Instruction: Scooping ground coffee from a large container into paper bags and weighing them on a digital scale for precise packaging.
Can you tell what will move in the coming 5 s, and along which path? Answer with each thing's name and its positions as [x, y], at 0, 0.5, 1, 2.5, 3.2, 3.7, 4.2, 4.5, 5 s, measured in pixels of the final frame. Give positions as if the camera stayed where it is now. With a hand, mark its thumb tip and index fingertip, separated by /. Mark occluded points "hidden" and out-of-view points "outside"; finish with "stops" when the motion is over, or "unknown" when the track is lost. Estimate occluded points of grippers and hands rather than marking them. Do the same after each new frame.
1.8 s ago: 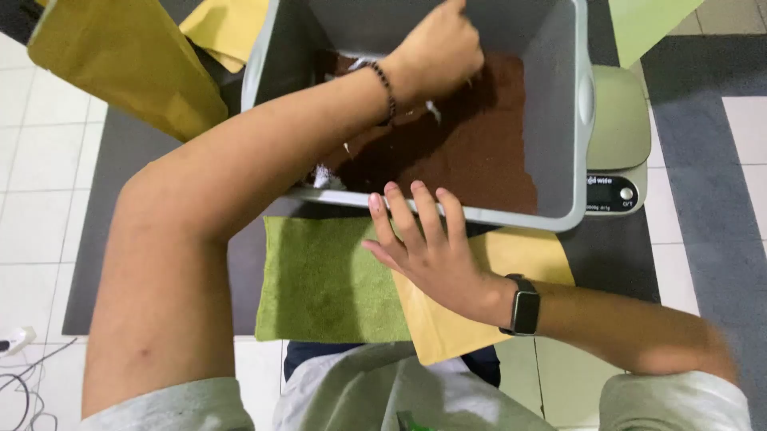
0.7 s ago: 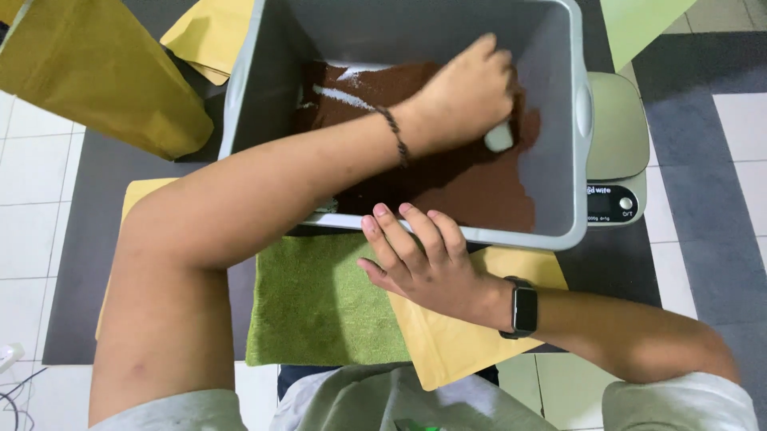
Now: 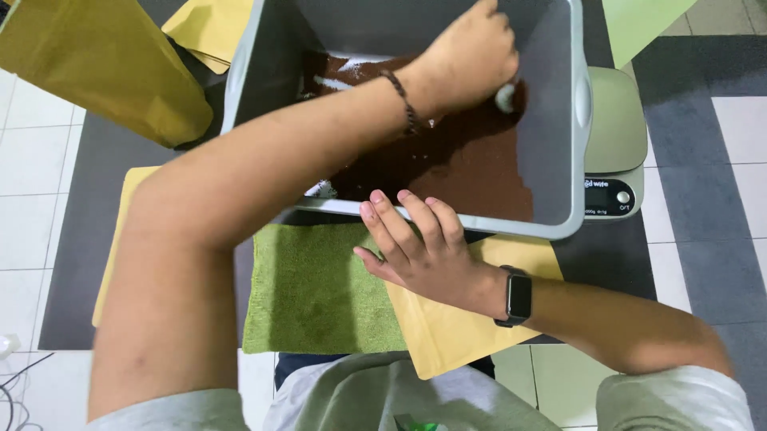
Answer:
white plastic spoon: [506, 95] [503, 84] [500, 77] [494, 153] [491, 115] [485, 149] [449, 150] [479, 148] [484, 129]
left hand: [498, 66]/[494, 73] [493, 62]/[486, 68] [493, 57]/[484, 57] [504, 156]/[487, 126] [489, 94]/[473, 97] [489, 162]/[460, 134] [461, 156]/[420, 139] [481, 141]/[459, 125] [487, 104]/[480, 110]
right hand: [353, 248]/[366, 207] [354, 251]/[366, 210] [354, 249]/[368, 209] [366, 253]/[369, 211] [357, 240]/[368, 205] [358, 240]/[367, 204] [362, 240]/[369, 202] [394, 253]/[404, 219] unknown

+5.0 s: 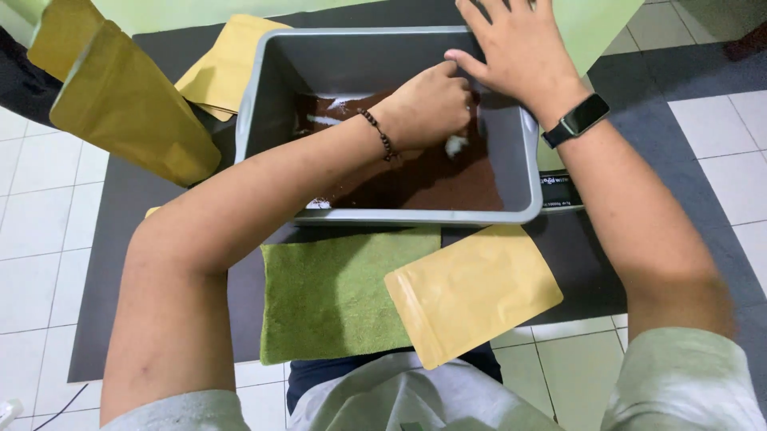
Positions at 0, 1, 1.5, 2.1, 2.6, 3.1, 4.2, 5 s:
white plastic spoon: [455, 142] [435, 107] [424, 89] [411, 88] [444, 173] [421, 153] [404, 144] [413, 145]
yellow paper pouch: [473, 293] [473, 293] [473, 293] [476, 297] [493, 294] [545, 286] [497, 286] [499, 281]
left hand: [454, 121]/[450, 127] [465, 143]/[442, 128] [402, 65]/[403, 83] [401, 88]/[409, 90] [444, 165]/[443, 171] [419, 143]/[411, 150] [385, 130]/[387, 138] [392, 141]/[396, 142]

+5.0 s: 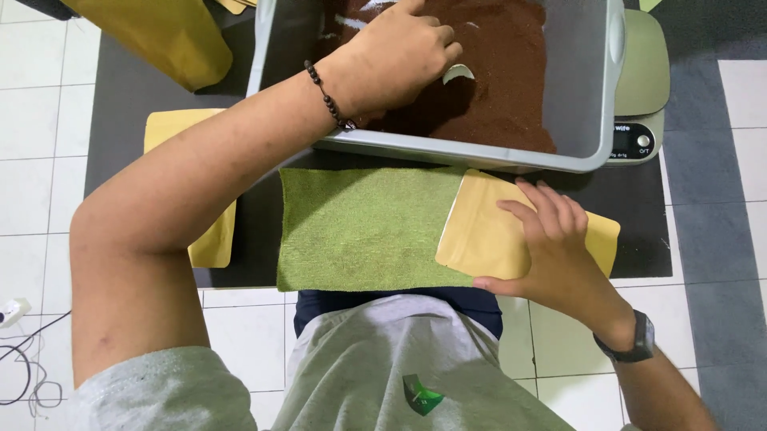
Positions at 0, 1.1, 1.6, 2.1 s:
white plastic spoon: [454, 71] [277, 98] hidden hidden
yellow paper pouch: [525, 233] [629, 206] [600, 108] [551, 82]
left hand: [430, 63]/[434, 65] [239, 74]/[236, 79] [307, 95]/[261, 78] [481, 73]/[467, 86]
right hand: [477, 291]/[500, 207] [551, 249]/[723, 145] [508, 166]/outside [467, 163]/outside

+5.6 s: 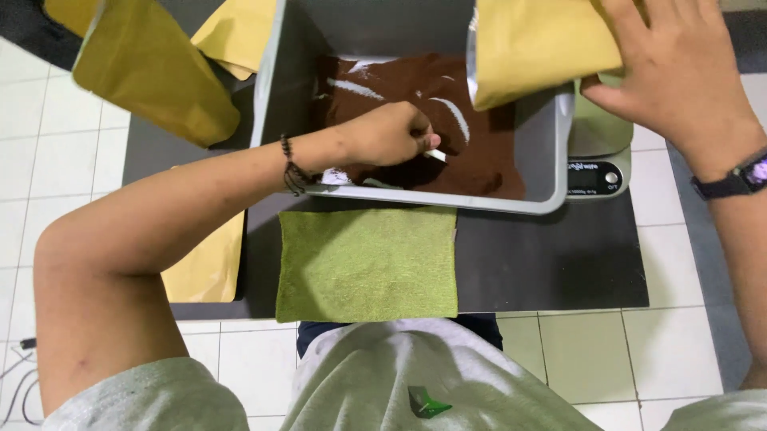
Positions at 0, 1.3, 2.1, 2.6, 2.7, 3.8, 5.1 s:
white plastic spoon: [437, 156] outside [456, 160] [386, 88] [390, 60] [468, 87] [470, 49]
yellow paper pouch: hidden [584, 51] [601, 80] [575, 87] [574, 80] [630, 97] [570, 86]
left hand: [441, 140]/[425, 159] [385, 15]/[386, 14] [446, 152]/[442, 165] [363, 74]/[370, 99] [366, 46]/[365, 72] [460, 88]/[459, 87] [441, 34]/[447, 50]

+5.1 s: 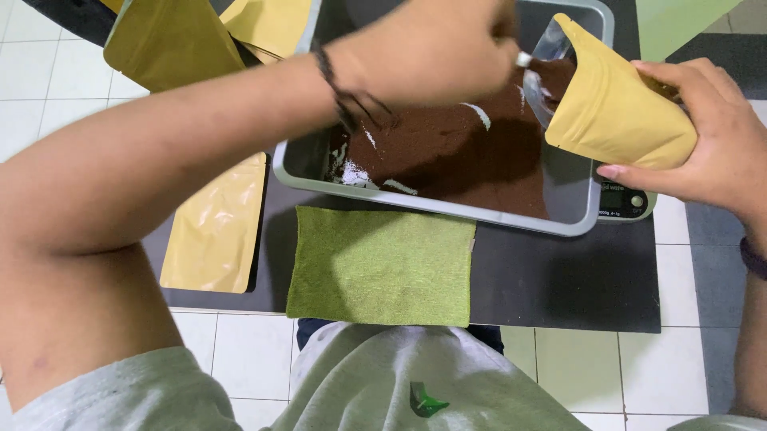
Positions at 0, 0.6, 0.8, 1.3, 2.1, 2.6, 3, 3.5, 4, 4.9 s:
white plastic spoon: [525, 61] [423, 84] [454, 150] [450, 118] [547, 56] [483, 127] [477, 159] [482, 64] [431, 49] [443, 78]
yellow paper pouch: [616, 105] [630, 108] [626, 111] [620, 111] [617, 105] [637, 117] [629, 117] [615, 108] [629, 110] [620, 111]
left hand: [499, 42]/[499, 59] [408, 82]/[406, 85] [438, 144]/[431, 158] [427, 98]/[427, 128] [502, 57]/[514, 49] [465, 123]/[463, 132] [465, 145]/[467, 163] [462, 46]/[463, 72] [404, 50]/[399, 49] [428, 63]/[427, 90]
right hand: [609, 178]/[638, 68] [618, 181]/[661, 76] [617, 184]/[660, 78] [615, 185]/[653, 80] [612, 181]/[646, 71] [626, 191]/[669, 84] [622, 192]/[661, 86] [612, 180]/[641, 74] [622, 180]/[658, 77] [615, 183]/[646, 78]

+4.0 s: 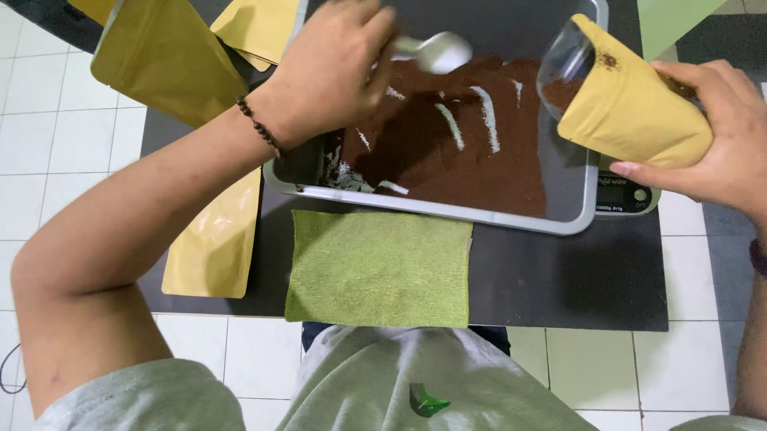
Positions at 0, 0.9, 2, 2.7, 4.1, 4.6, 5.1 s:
white plastic spoon: [417, 49] [427, 79] hidden [361, 37] hidden [438, 95] [458, 176]
yellow paper pouch: [627, 103] [617, 104] [572, 79] [455, 50] [561, 74] hidden hidden
left hand: [390, 51]/[385, 50] [410, 65]/[412, 91] outside/[391, 8] [377, 42]/[390, 44] [560, 18]/[527, 45] [405, 98]/[415, 94] [447, 163]/[441, 180]
right hand: [621, 176]/[656, 68] [614, 179]/[643, 70] [584, 155]/[617, 42] [452, 101]/[508, 29] [531, 55]/[593, 11] unknown

